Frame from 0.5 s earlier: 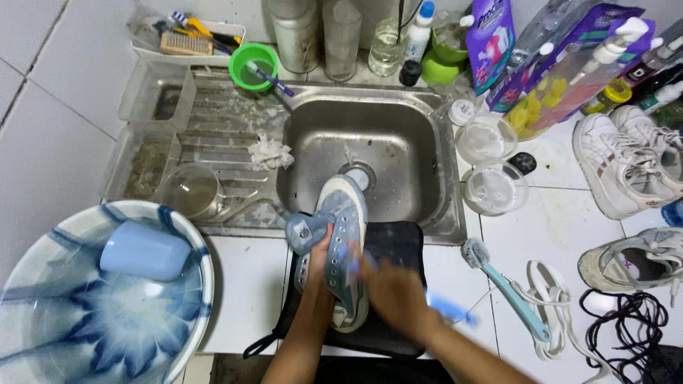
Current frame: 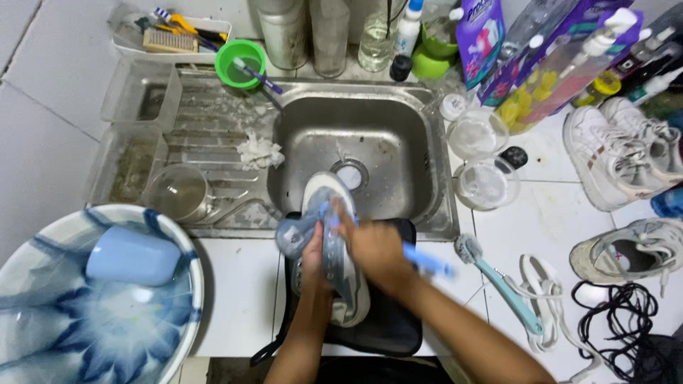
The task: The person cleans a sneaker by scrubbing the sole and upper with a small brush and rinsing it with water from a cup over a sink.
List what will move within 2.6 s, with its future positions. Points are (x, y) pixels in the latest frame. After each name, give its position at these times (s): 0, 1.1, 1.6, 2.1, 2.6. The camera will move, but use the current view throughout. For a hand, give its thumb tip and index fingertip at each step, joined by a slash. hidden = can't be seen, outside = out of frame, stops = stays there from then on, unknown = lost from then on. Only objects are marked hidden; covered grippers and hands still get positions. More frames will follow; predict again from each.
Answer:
small blue scrubbing brush: (388, 245) (403, 256) (411, 277) (382, 218) (407, 247)
left hand: (319, 215)/(337, 221) (319, 223)/(345, 216) (316, 229)/(337, 222) (316, 222)/(339, 216) (317, 220)/(341, 211)
right hand: (338, 233)/(335, 210) (350, 246)/(344, 221) (356, 252)/(354, 226) (333, 202)/(334, 179) (358, 224)/(353, 201)

